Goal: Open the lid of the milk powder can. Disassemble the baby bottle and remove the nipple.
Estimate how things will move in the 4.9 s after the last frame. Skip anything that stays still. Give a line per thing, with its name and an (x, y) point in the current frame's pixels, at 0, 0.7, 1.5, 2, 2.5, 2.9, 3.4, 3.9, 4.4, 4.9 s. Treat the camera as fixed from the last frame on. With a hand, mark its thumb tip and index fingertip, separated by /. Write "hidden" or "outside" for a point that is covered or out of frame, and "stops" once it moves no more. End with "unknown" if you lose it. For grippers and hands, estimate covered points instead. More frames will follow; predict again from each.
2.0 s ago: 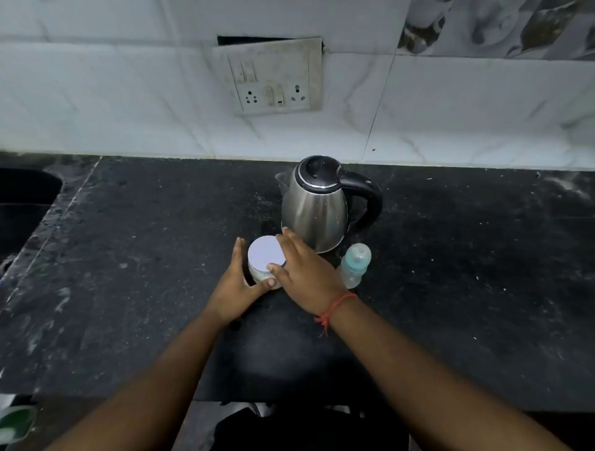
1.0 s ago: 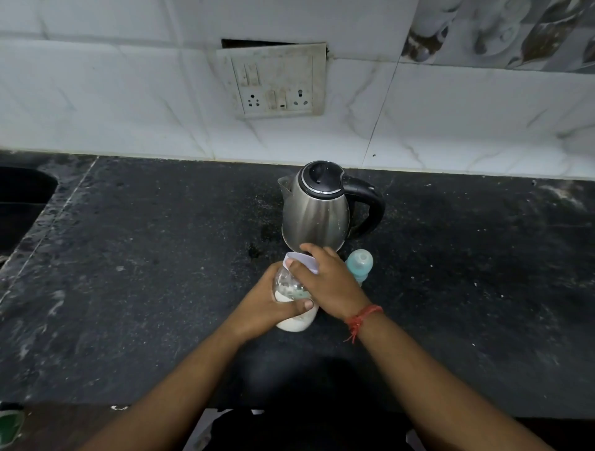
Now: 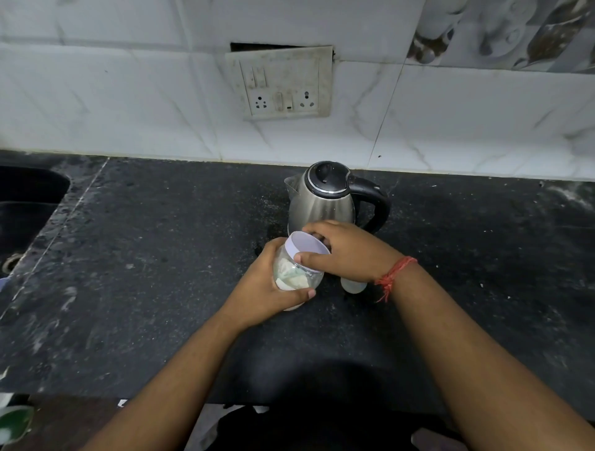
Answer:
clear milk powder jar: (295, 276) (293, 276) (292, 275) (261, 268) (250, 276) (249, 281) (256, 281) stops
round lavender lid: (307, 246) (307, 252) (305, 249) (313, 259) (292, 287) stops
clear dome bottle cap: (367, 259) (367, 259) (367, 259) (367, 259) (367, 259) (367, 259) (367, 259) (367, 259) (372, 256) (382, 267)
small mint measuring scoop: hidden hidden hidden (269, 260) (257, 271) (254, 277) stops
left hand: (311, 292)/(296, 242) (309, 295)/(293, 242) (309, 295)/(292, 241) (279, 288)/(250, 246) (265, 296)/(239, 262) (267, 301)/(239, 261) (281, 264)/(265, 223) (343, 278)/(332, 240) (350, 301)/(339, 262) (372, 302)/(361, 271)
right hand: (294, 257)/(298, 238) (304, 271)/(288, 224) (295, 263)/(291, 231) (301, 276)/(308, 238) (291, 308)/(305, 288) (291, 313)/(303, 290) (308, 280)/(314, 268) (354, 277)/(378, 245) (356, 277)/(367, 262) (363, 261)/(366, 266)

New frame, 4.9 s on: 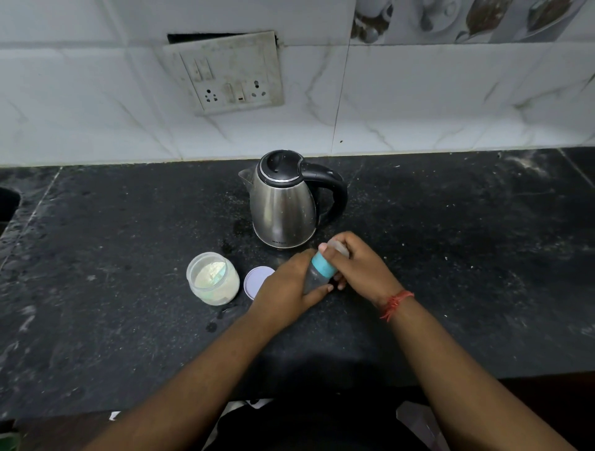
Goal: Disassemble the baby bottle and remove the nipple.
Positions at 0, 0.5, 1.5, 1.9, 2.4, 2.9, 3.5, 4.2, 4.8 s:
clear baby bottle body: (314, 280) (311, 285) (301, 283) (307, 271) (319, 275) (314, 278) (309, 288) (307, 286) (303, 262)
clear dome bottle cap: (337, 250) (341, 253) (383, 268) (395, 272) stops
bottle nipple with turquoise ring: (324, 264) (325, 268) (302, 252) (320, 248) (336, 246) (328, 245) (318, 252) (326, 243) (364, 258)
left hand: (333, 286)/(322, 257) (330, 291)/(320, 270) (315, 277)/(306, 250) (323, 282)/(312, 256) (332, 290)/(331, 264) (333, 286)/(328, 261) (330, 297)/(330, 274) (326, 296)/(324, 268) (313, 276)/(305, 249)
right hand: (319, 247)/(325, 251) (324, 247)/(325, 255) (366, 259)/(379, 245) (305, 256)/(312, 255) (311, 247)/(324, 257) (317, 253)/(322, 235) (326, 261)/(321, 228) (323, 253)/(326, 222) (352, 259)/(370, 233)

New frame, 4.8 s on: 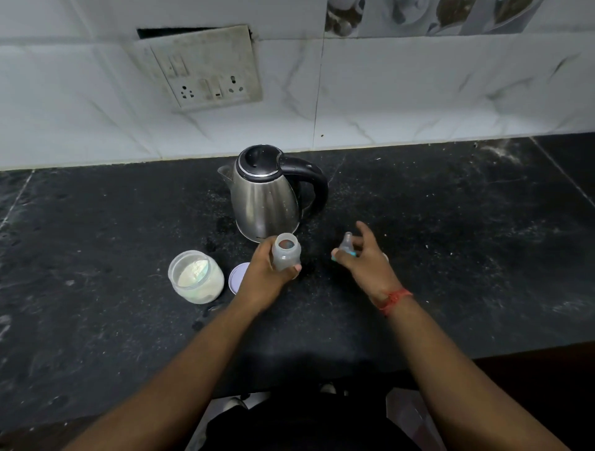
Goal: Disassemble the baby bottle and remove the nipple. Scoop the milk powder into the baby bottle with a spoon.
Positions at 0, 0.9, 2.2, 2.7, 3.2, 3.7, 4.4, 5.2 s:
clear milk powder jar: (196, 277) (196, 277) (196, 277) (195, 276) (198, 275) (226, 264) (225, 255) (213, 253)
clear baby bottle body: (286, 256) (297, 262) (289, 260) stops
bottle nipple with turquoise ring: (346, 249) (336, 267) stops
small mint measuring scoop: (201, 273) (201, 273) (201, 273) (198, 271) (198, 266) (235, 262) (233, 258) (225, 242)
left hand: (297, 269)/(288, 243) (306, 276)/(298, 250) (192, 282)/(146, 234) (210, 295)/(187, 257) (214, 292)/(191, 250) (243, 282)/(221, 239) (247, 271)/(218, 231) (233, 266)/(199, 229)
right hand: (334, 251)/(352, 225) (326, 279)/(344, 247) (218, 268)/(217, 227) (216, 287)/(203, 251) (211, 262)/(200, 252) (239, 260)/(236, 251) (234, 252)/(234, 247) (236, 239)/(236, 241)

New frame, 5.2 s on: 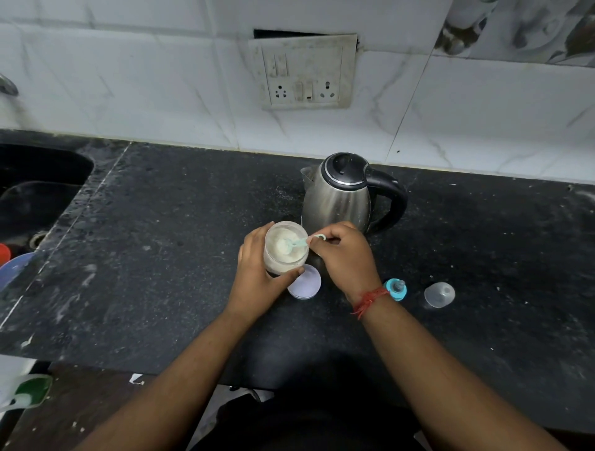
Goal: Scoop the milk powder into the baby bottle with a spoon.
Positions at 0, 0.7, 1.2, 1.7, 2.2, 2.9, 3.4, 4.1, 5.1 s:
clear milk powder jar: (285, 249) (253, 260) stops
clear baby bottle body: (360, 273) (360, 273) (360, 273) (360, 273) (361, 276) (347, 253) (337, 245) (336, 246) (363, 279)
small mint measuring scoop: (301, 242) (288, 236) (298, 226) (389, 215) (414, 248) (383, 237) (363, 234) (361, 241) (413, 251)
left hand: (304, 266)/(278, 224) (271, 276)/(248, 242) (260, 256)/(227, 223) (353, 283)/(330, 229) (370, 294)/(355, 254) (355, 268)/(348, 236) (347, 258)/(338, 226) (348, 259)/(340, 227) (367, 293)/(367, 265)
right hand: (311, 240)/(311, 243) (303, 241)/(303, 241) (315, 233)/(315, 233) (406, 227)/(406, 227) (429, 260)/(427, 259) (401, 243)/(401, 244) (378, 236)/(378, 239) (371, 245)/(373, 245) (432, 254)/(430, 256)

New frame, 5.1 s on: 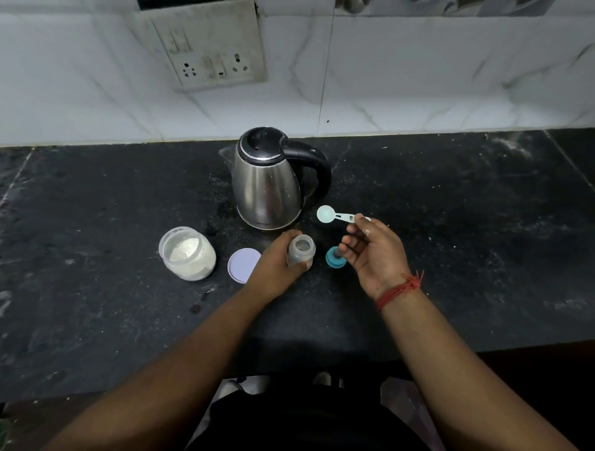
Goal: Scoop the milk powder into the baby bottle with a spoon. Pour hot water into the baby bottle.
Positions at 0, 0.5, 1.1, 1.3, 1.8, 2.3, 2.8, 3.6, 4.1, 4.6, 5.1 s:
clear baby bottle body: (300, 252) (296, 253) (296, 253) (296, 253) (296, 253) (296, 253) (296, 253) (300, 251) (260, 225) (211, 169) (219, 161)
small mint measuring scoop: (337, 216) (339, 218) (212, 219) (183, 238) (175, 248) (180, 248) (186, 248) (186, 248) (186, 248) hidden hidden
steel electric kettle with black handle: (268, 179) (268, 179) (268, 179) (268, 179) (268, 179) (268, 179) (268, 179) (267, 178) (268, 178) (294, 140) (316, 162)
left hand: (307, 265)/(303, 238) (300, 256)/(276, 217) (176, 236)/(150, 198) (151, 259)/(127, 223) (140, 268)/(118, 232) (186, 236)/(172, 192) (280, 245)/(269, 207) (308, 261)/(302, 235) (272, 230)/(261, 208) (227, 171)/(213, 148) (237, 165)/(223, 138)
right hand: (354, 216)/(352, 219) (357, 215)/(354, 218) (227, 208)/(226, 211) (189, 229)/(188, 230) (185, 239)/(181, 236) (232, 198)/(237, 188) (329, 168)/(348, 147) (305, 178)/(304, 163) (306, 183)/(302, 166) (346, 142)/(351, 117) (374, 135)/(375, 115)

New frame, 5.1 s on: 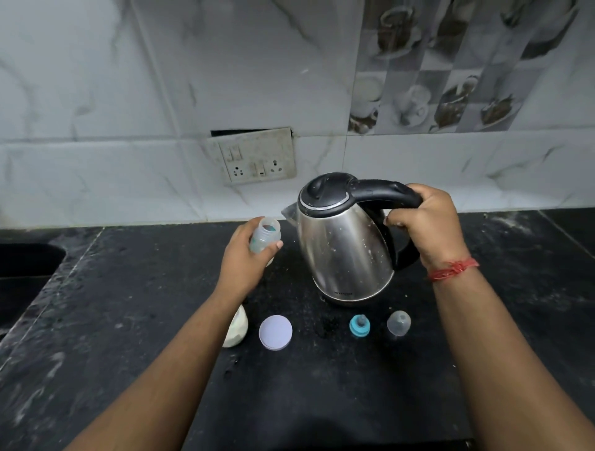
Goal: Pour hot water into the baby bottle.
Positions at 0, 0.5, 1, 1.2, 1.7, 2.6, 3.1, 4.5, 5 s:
clear baby bottle body: (265, 239) (267, 255) (268, 260) (269, 260) (270, 259) (272, 260) (273, 260) (248, 274) (244, 281)
steel electric kettle with black handle: (344, 240) (349, 258) (349, 264) (350, 263) (352, 259) (356, 257) (358, 256) (316, 256) (298, 253)
left hand: (279, 242)/(268, 222) (282, 263)/(271, 238) (282, 269)/(270, 241) (283, 269)/(270, 241) (285, 268)/(272, 239) (287, 269)/(273, 241) (286, 268)/(275, 242) (260, 275)/(251, 255) (254, 285)/(246, 261)
right hand: (386, 221)/(385, 208) (384, 232)/(388, 221) (380, 230)/(381, 222) (379, 225)/(379, 218) (376, 219)/(378, 210) (379, 216)/(380, 208) (379, 215)/(378, 206) (347, 246)/(345, 228) (329, 247)/(324, 227)

